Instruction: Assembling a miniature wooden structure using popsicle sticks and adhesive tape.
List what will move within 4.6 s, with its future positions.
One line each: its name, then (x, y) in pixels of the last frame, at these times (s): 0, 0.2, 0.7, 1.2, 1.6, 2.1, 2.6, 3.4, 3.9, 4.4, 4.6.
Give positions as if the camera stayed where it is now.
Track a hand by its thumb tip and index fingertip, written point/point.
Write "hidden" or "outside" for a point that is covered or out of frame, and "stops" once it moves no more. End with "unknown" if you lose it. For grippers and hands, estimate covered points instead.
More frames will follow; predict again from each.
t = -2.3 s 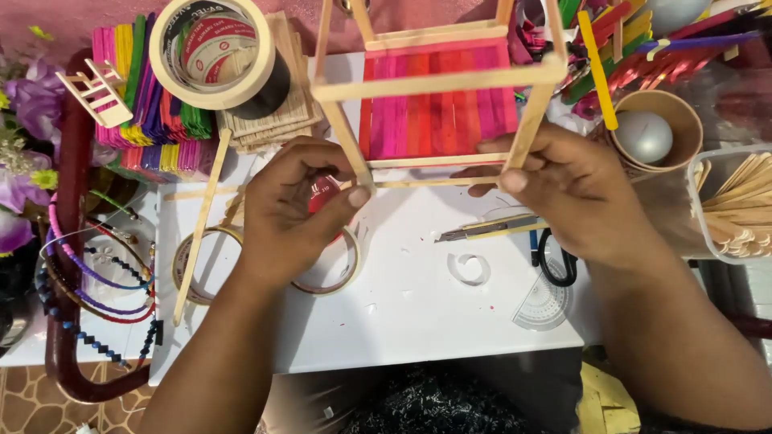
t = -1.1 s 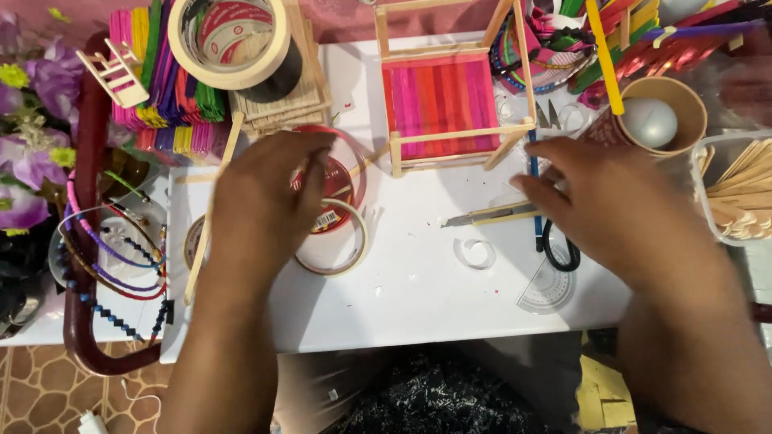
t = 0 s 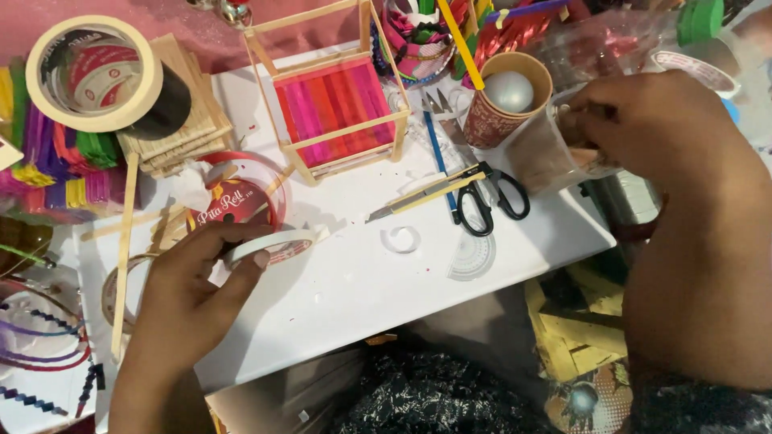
thin white tape roll: (270, 247) (275, 244) (250, 186) (266, 205) (375, 235) (315, 258) (307, 210) (318, 209) stops
plain wooden popsicle stick: hidden hidden (589, 101) (471, 139) (390, 192) (384, 172) (376, 187) (374, 194) (366, 196) (357, 198) (354, 198)
left hand: (259, 258)/(263, 233) (279, 249)/(287, 227) (247, 179)/(252, 154) (249, 228)/(247, 198) (279, 222)/(286, 178) (300, 227)/(298, 202) (327, 214)/(326, 189) (338, 210)/(335, 191) (339, 207)/(335, 190) (337, 213)/(333, 191) (334, 211)/(337, 198)
right hand: (589, 117)/(579, 112) (583, 119)/(606, 118) (590, 96)/(600, 80) (480, 149)/(466, 148) (370, 198)/(328, 194) (385, 178)/(364, 189) (383, 203)/(369, 177) (365, 205)/(358, 184) (365, 196)/(348, 197) (361, 199)/(351, 195) (360, 204)/(353, 192)

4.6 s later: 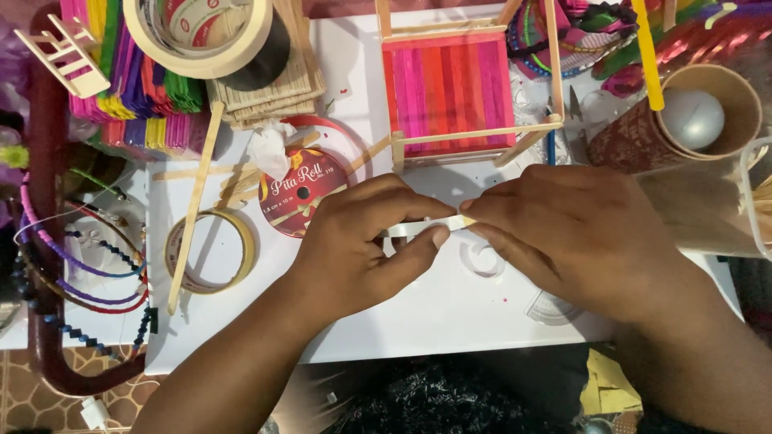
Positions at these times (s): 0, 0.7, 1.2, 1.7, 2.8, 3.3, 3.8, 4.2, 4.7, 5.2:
thin white tape roll: (420, 228) (419, 249) (418, 251) (406, 249) (399, 245) (396, 235) (394, 234) (395, 232) (395, 233) (390, 238)
plain wooden popsicle stick: (470, 221) hidden hidden hidden (512, 233) (589, 211) (557, 180) (553, 184) (552, 187) (532, 208)
left hand: (444, 231)/(451, 215) (450, 251)/(456, 240) (442, 249)/(451, 243) (450, 246)/(446, 244) (449, 253)/(436, 186) (441, 233)/(450, 204) (439, 231)/(434, 226) (442, 230)/(436, 228) (444, 229)/(445, 205) (423, 230)/(430, 224)
right hand: (476, 229)/(473, 213) (470, 250)/(471, 241) (463, 246)/(466, 242) (467, 258)/(463, 251) (460, 242)/(470, 243) (631, 177)/(549, 180) (642, 147)/(580, 154) (625, 157)/(567, 165) (624, 162)/(569, 167) (579, 212)/(593, 126)

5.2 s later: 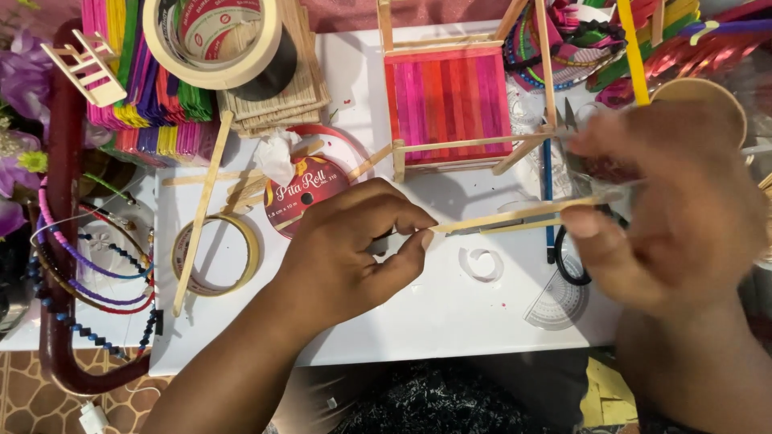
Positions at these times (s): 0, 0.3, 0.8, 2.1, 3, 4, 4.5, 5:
thin white tape roll: (391, 242) (408, 255) (423, 255) (406, 249) (329, 206) (279, 220) stops
plain wooden popsicle stick: (525, 213) hidden hidden hidden (556, 275) (471, 229) (434, 225) (389, 218)
left hand: (422, 234)/(429, 229) (433, 243)/(442, 235) (448, 252)/(445, 242) (434, 255)/(430, 252) (344, 212)/(335, 207) (442, 250)/(452, 243) (383, 202)/(391, 200) (381, 197)/(403, 166)
right hand: (569, 217)/(582, 137) (443, 246)/(458, 222) (469, 250)/(465, 249) (449, 248)/(451, 251) (491, 270)/(469, 245) (585, 227)/(503, 196) (473, 273)/(500, 272) (483, 266)/(498, 250)

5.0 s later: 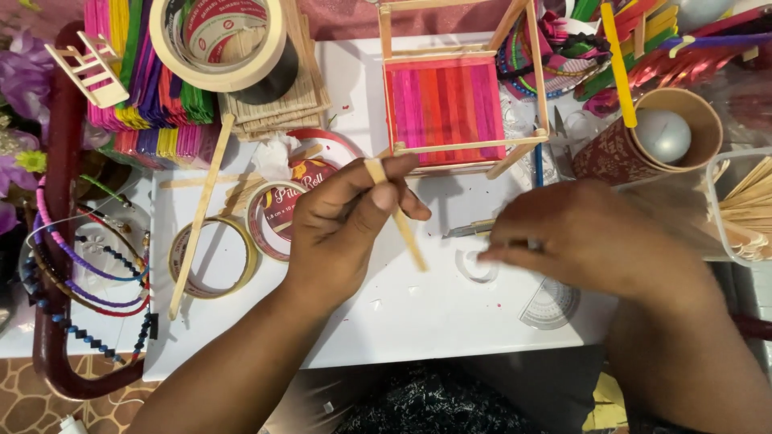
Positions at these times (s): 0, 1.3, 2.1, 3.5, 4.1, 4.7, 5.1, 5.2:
plain wooden popsicle stick: (397, 215) (419, 198) (418, 186) (420, 189) (419, 195) (421, 207) stops
yellow utility knife: (480, 228) (477, 211) (457, 200) (460, 198) (459, 198) (465, 202) stops
left hand: (390, 194)/(410, 164) (417, 207)/(430, 175) (413, 198)/(430, 163) (416, 199)/(431, 162) (420, 203)/(431, 165) (429, 211)/(434, 166) stops
right hand: (485, 263)/(499, 249) (483, 232)/(455, 180) (467, 212)/(441, 169) (467, 209)/(444, 166) (469, 210)/(443, 168) (473, 218)/(449, 172) (473, 214)/(447, 175) (477, 213)/(451, 172)

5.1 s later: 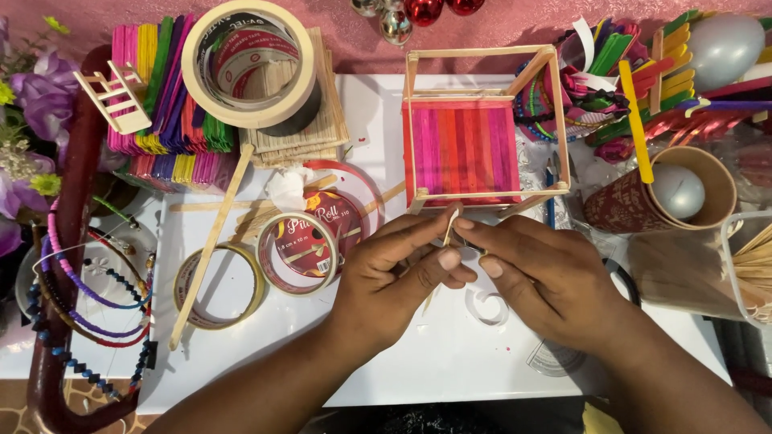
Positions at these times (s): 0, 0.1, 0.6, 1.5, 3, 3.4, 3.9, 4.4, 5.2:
plain wooden popsicle stick: (440, 258) (441, 257) (438, 244) (461, 286) (444, 272) (449, 272) (451, 273) (449, 270) (483, 328)
yellow utility knife: (485, 252) (489, 253) (554, 260) (537, 259) (493, 251) (504, 255) (505, 256) (503, 255) (491, 275)
left hand: (452, 261)/(457, 212) (452, 263)/(456, 213) (413, 245)/(404, 236) (477, 279)/(479, 258) (458, 259)/(456, 230) (467, 268)/(458, 227) (469, 273)/(455, 226) (466, 269)/(456, 232) (476, 357)/(472, 332)
right hand: (492, 264)/(467, 224) (496, 264)/(472, 221) (515, 277)/(500, 252) (537, 282)/(506, 224) (498, 266)/(473, 226) (496, 269)/(476, 221) (496, 272)/(474, 223) (504, 270)/(481, 227) (513, 316)/(481, 307)

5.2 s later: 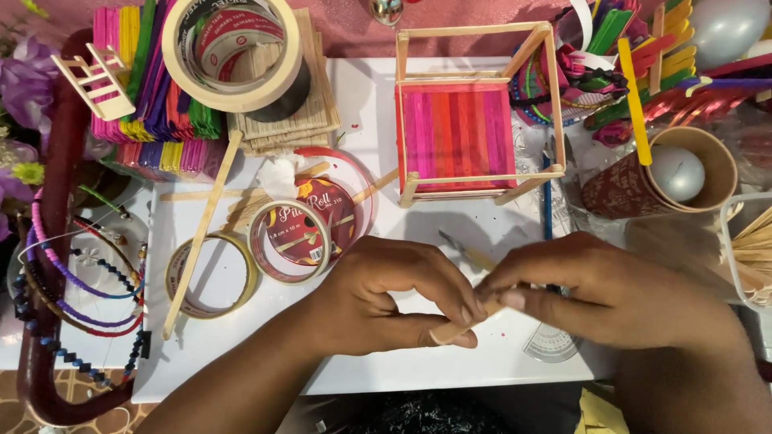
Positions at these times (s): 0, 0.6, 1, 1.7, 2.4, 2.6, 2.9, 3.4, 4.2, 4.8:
wooden stick frame with pink and red floor: (462, 118) (462, 118) (463, 121) (485, 135) (479, 142) stops
thin white tape roll: (289, 241) (264, 242) (270, 248) stops
plain wooden popsicle stick: (476, 316) (483, 287) (486, 238) (498, 216) (481, 205) (480, 203) (476, 200) (471, 197) stops
yellow utility knife: (485, 262) (515, 280) stops
long thin wooden strip: (201, 234) (194, 237) (197, 257) stops
thin yellowish tape roll: (211, 275) (195, 284) stops
left hand: (468, 344)/(464, 319) (398, 251)/(385, 232) (404, 210)/(395, 203) (415, 206)/(420, 190) (410, 211)/(414, 174) stops
right hand: (507, 303)/(476, 295) (520, 290)/(504, 281) (517, 245)/(510, 235) (545, 229)/(538, 204) (530, 205)/(531, 191) (524, 200)/(528, 188) (521, 197)/(523, 185) (517, 191)/(516, 180) stops

